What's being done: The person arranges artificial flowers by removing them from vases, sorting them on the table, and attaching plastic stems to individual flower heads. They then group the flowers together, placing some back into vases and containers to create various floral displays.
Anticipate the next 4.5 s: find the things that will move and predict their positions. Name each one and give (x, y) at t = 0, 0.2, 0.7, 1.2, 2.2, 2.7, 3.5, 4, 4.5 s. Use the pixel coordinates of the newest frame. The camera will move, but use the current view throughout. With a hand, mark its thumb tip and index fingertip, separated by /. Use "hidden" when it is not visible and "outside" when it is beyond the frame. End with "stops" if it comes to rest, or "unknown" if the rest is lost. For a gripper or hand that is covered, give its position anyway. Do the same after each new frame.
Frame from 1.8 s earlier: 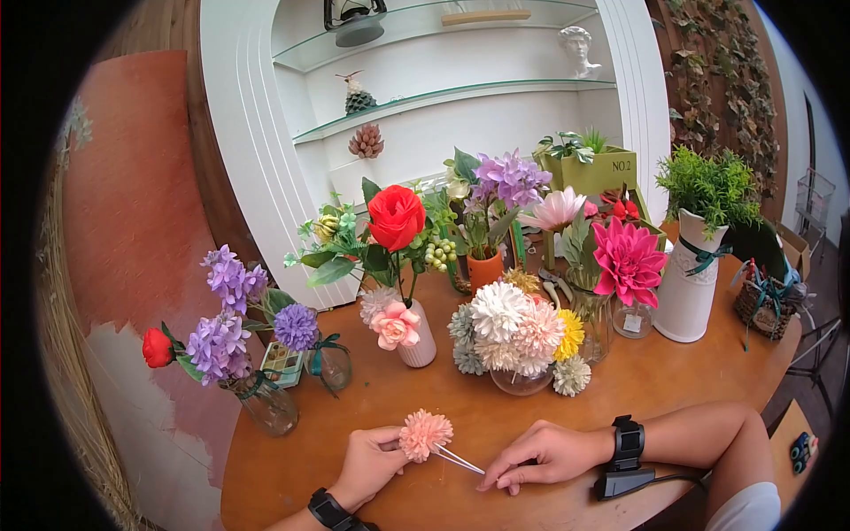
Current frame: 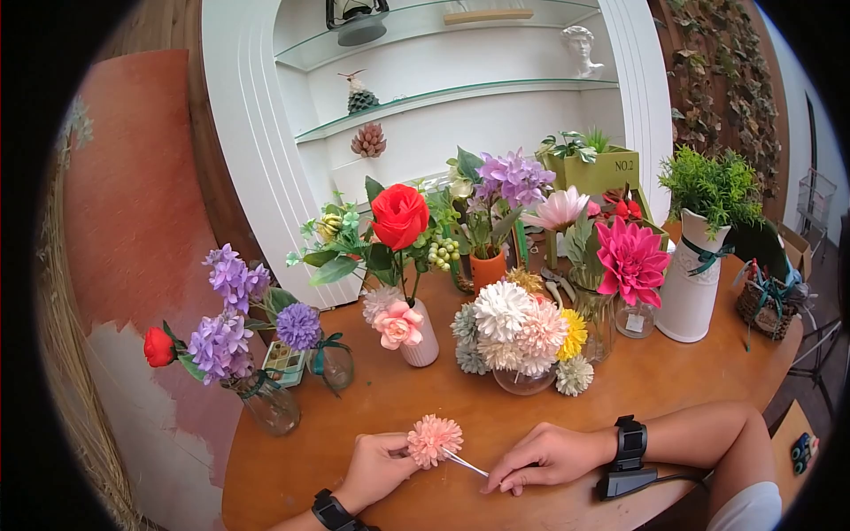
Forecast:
peach pompom flower: (434, 439) (435, 438) (430, 438) (433, 447) (437, 452) (437, 452) (439, 451) (398, 415) (265, 401)
left hand: (429, 454)/(432, 446) (431, 454)/(432, 446) (423, 437)/(430, 438) (428, 443)/(433, 449) (434, 452)/(431, 460) (437, 452)/(434, 458) (437, 452)/(437, 455) (402, 441)/(388, 412) (286, 404)/(258, 406)
right hand: (507, 488)/(488, 487) (506, 488)/(487, 486) (506, 478)/(486, 479) (507, 474)/(484, 470) (507, 480)/(484, 478) unknown

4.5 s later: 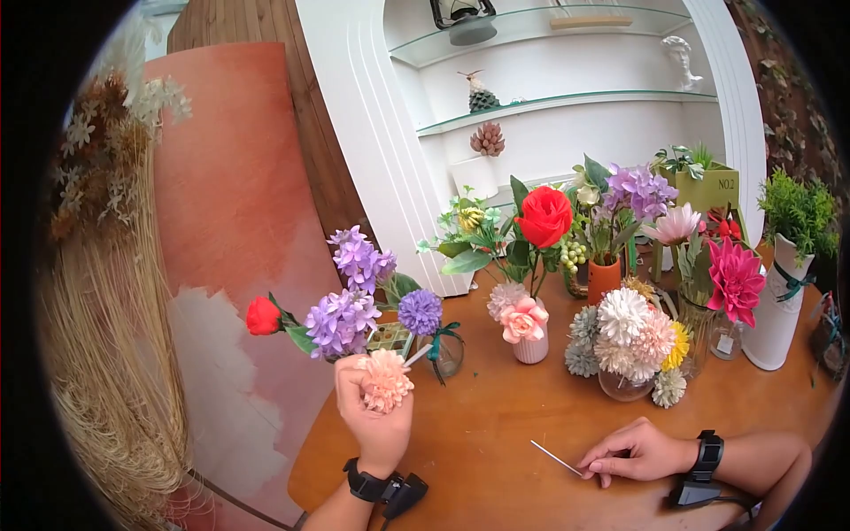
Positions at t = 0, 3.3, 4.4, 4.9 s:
peach pompom flower: (384, 380) (363, 340) stops
left hand: (405, 384)/(377, 384) (374, 367)/(355, 327) unknown

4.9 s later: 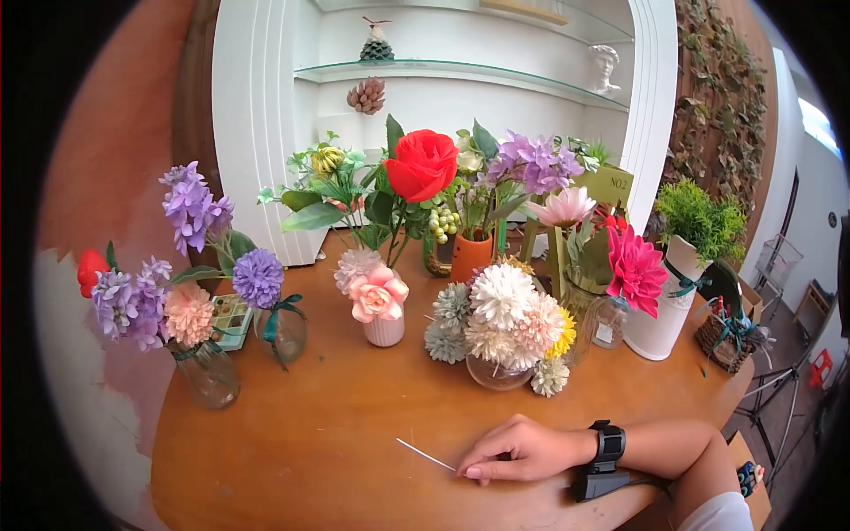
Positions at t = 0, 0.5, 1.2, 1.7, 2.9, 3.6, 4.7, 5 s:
pale blue pompom flower: (445, 341) (445, 341) (439, 340) (397, 392) (372, 402) (371, 396) (371, 410) (374, 410)

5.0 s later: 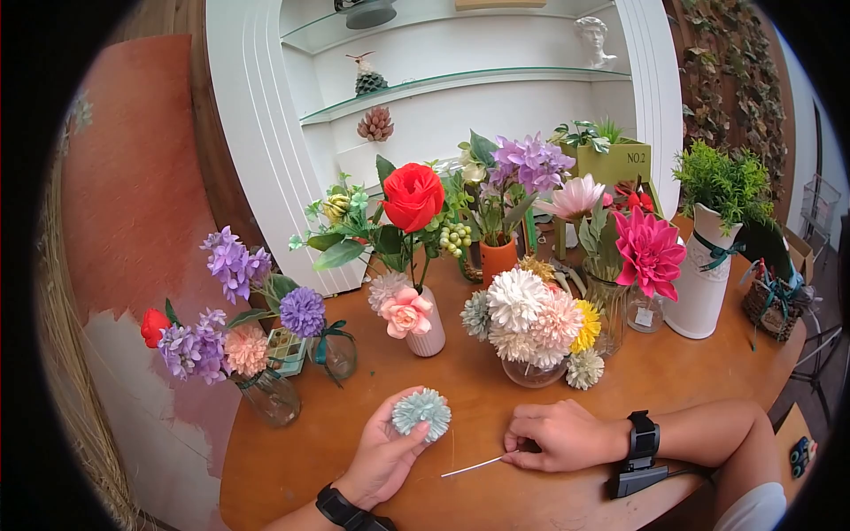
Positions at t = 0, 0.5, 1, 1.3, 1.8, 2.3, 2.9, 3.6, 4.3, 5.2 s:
left hand: (426, 425)/(419, 390) (431, 427)/(427, 404) (432, 426)/(428, 405) (429, 425)/(424, 405) (429, 423)/(423, 404) (431, 421)/(428, 400) (433, 422)/(428, 398) (417, 415)/(411, 388) (429, 424)/(427, 404) (421, 418)/(417, 394)
right hand: (514, 456)/(521, 447) (512, 456)/(522, 446) (528, 458)/(533, 447) (515, 465)/(511, 454) outside/(512, 516) outside/(512, 516) outside/(599, 514) (763, 508)/(770, 502) (755, 508)/(761, 506) unknown

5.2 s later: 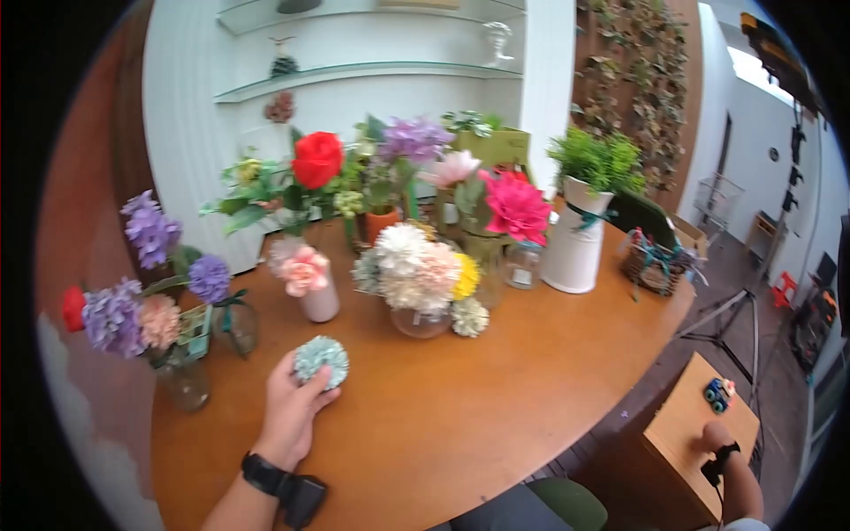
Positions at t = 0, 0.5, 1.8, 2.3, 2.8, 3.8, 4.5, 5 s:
pale blue pompom flower: (321, 362) (303, 357) (339, 371) (341, 374) stops
white plastic stem: hidden (684, 368) (401, 402) (401, 388) (377, 381) hidden (385, 395) (386, 397)
left hand: (327, 367)/(320, 347) (309, 357)/(305, 345) (345, 377)/(343, 360) stops
right hand: (694, 445)/(705, 441) (691, 384)/(693, 373) (404, 399)/(387, 394) (412, 380)/(392, 382) (418, 391)/(381, 383) unknown

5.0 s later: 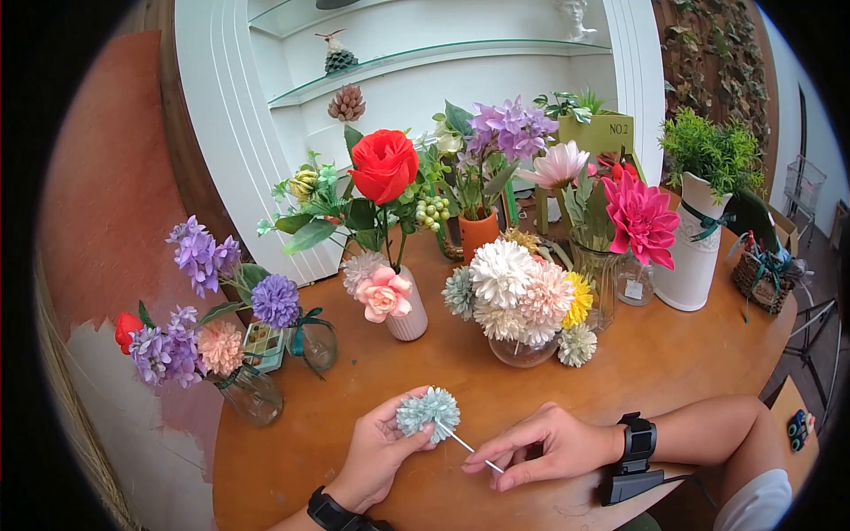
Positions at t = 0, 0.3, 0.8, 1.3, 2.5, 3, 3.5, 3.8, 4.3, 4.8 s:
pale blue pompom flower: (428, 416) (430, 415) (436, 422) (441, 426) (434, 423) (434, 445) (426, 396) (403, 392) (408, 393) (501, 435)
white plastic stem: (470, 449) (471, 450) (474, 452) (477, 455) (476, 436) (478, 459) (450, 449) (438, 438) (445, 444) (484, 482)
left hand: (433, 426)/(427, 391) (436, 429)/(430, 392) (442, 437)/(439, 396) (447, 442)/(441, 397) (463, 462)/(464, 440) (458, 465)/(461, 440) (448, 440)/(455, 440) (435, 437)/(429, 414) (441, 440)/(443, 425) (487, 479)/(492, 471)

